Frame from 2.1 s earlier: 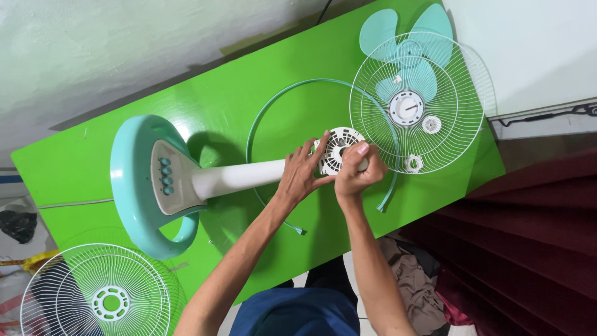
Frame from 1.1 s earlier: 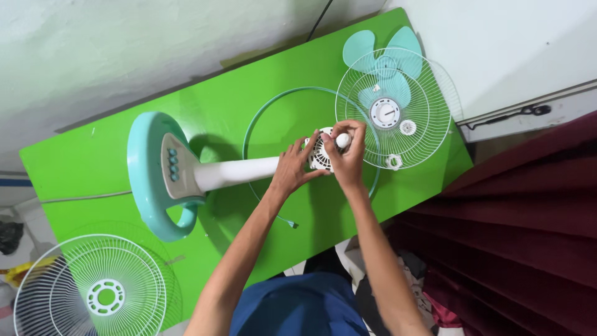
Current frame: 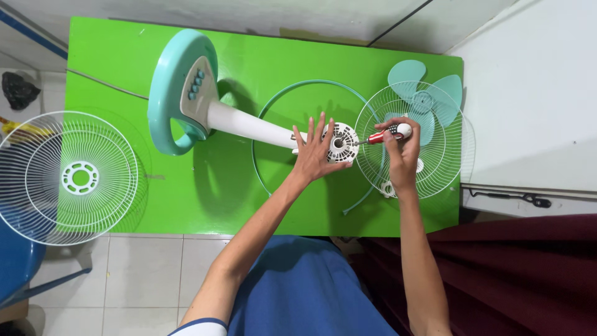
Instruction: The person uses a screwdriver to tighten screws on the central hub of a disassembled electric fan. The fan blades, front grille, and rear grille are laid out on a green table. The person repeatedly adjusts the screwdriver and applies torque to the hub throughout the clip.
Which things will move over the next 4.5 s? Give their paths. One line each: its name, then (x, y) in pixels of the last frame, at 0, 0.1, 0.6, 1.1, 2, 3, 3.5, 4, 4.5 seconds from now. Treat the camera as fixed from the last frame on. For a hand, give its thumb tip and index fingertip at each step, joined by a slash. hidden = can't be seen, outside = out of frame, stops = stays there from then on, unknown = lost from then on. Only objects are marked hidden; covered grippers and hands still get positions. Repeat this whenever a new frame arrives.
screwdriver with stars-and-stripes handle: (379, 137) (379, 136) (370, 134) (365, 135) (358, 132) (368, 136) (363, 129) stops
right hand: (387, 133)/(393, 121) (388, 133)/(394, 121) (377, 128)/(383, 118) (369, 126)/(373, 120) (357, 127)/(366, 111) (377, 131)/(375, 113) (375, 124)/(379, 108) (365, 129)/(373, 107) (370, 127)/(378, 103)

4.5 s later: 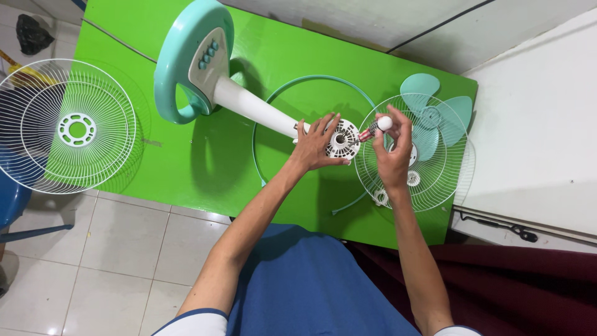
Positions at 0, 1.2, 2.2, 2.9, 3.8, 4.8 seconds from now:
screwdriver with stars-and-stripes handle: (368, 133) (366, 138) (371, 135) (377, 137) (373, 131) (383, 135)
right hand: (377, 132)/(389, 109) (366, 137)/(379, 122) (381, 130)/(383, 117) (399, 131)/(403, 114) (389, 118)/(393, 108) (405, 127)/(410, 111)

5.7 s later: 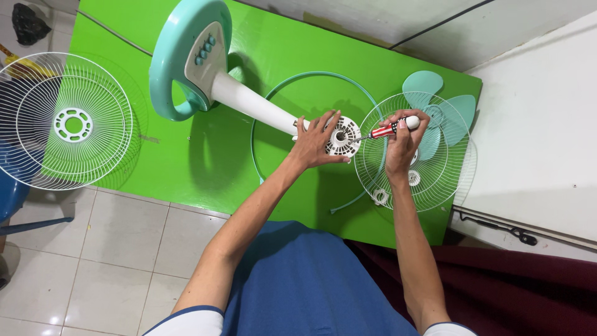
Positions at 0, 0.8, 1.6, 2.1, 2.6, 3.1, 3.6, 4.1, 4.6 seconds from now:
screwdriver with stars-and-stripes handle: (382, 132) (383, 131) (388, 133) (387, 139) (378, 140) (376, 140) (379, 140) (363, 158) (368, 159)
left hand: (348, 165)/(336, 112) (349, 165)/(336, 112) (349, 158)/(338, 113) (343, 151)/(331, 132) (342, 152)/(335, 135) (340, 146)/(335, 135) (340, 144)/(334, 134) (339, 143)/(333, 134) (335, 143)/(332, 134)
right hand: (402, 122)/(407, 113) (404, 122)/(411, 113) (418, 122)/(424, 114) (422, 129)/(422, 125) (409, 132)/(410, 128) (407, 132)/(409, 129) (412, 133)/(413, 129) (347, 149)/(345, 139) (336, 145)/(341, 139)

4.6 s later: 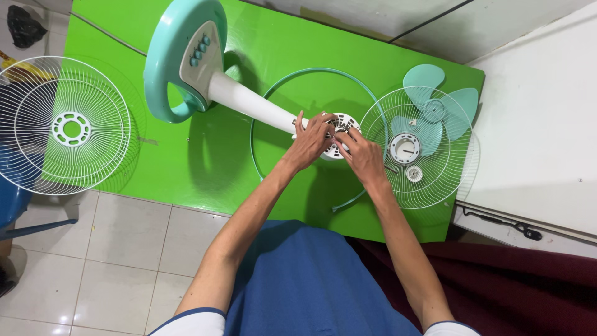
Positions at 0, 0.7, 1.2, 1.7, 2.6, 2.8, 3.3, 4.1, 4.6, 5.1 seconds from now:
screwdriver with stars-and-stripes handle: (368, 157) (360, 161) (357, 165) (379, 157) (379, 158) (379, 159) (380, 163) (380, 167) (377, 131) (372, 134)
left hand: (334, 141)/(331, 132) (332, 141)/(333, 132) (332, 142)/(331, 134) (341, 162)/(336, 120) stops
right hand: (335, 144)/(339, 137) (333, 142)/(340, 139) (333, 145)/(339, 142) (364, 147)/(365, 144) (351, 156)/(353, 147) (350, 151)/(354, 146) (354, 159)/(350, 145) (352, 157)/(350, 138) (382, 130)/(396, 113) (372, 135)/(384, 118)

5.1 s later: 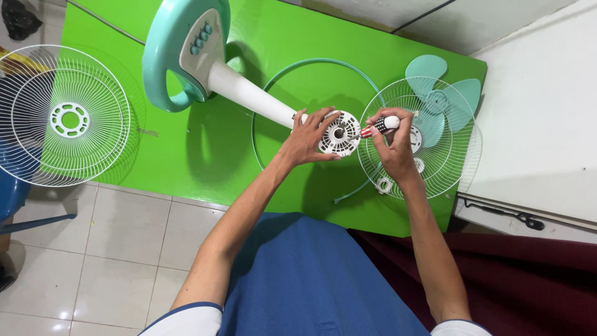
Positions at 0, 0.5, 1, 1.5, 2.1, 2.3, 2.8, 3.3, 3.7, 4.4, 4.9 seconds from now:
screwdriver with stars-and-stripes handle: (372, 130) (368, 134) (363, 134) (359, 132) (362, 131) (365, 131) (364, 131) (365, 130) (365, 135) stops
right hand: (372, 130)/(385, 113) (360, 134)/(370, 122) (352, 134)/(368, 123) (354, 138)/(366, 122) (359, 131)/(368, 114) (357, 128)/(374, 117) (358, 130)/(374, 119) (363, 130)/(374, 114) (366, 138)/(375, 116) (374, 132)/(370, 113) (354, 136)/(371, 118)

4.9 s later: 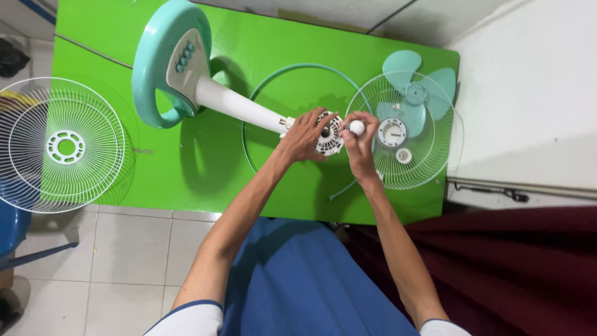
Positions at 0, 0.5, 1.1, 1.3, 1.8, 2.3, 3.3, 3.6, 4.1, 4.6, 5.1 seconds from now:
right hand: (342, 135)/(356, 116) (348, 131)/(363, 127) (344, 132)/(361, 129) (360, 135)/(366, 118) (352, 132)/(368, 122) (351, 137)/(363, 130) (346, 128)/(352, 117) (345, 129)/(360, 122) (345, 131)/(356, 122) (355, 127)/(358, 116) (364, 129)/(362, 114)

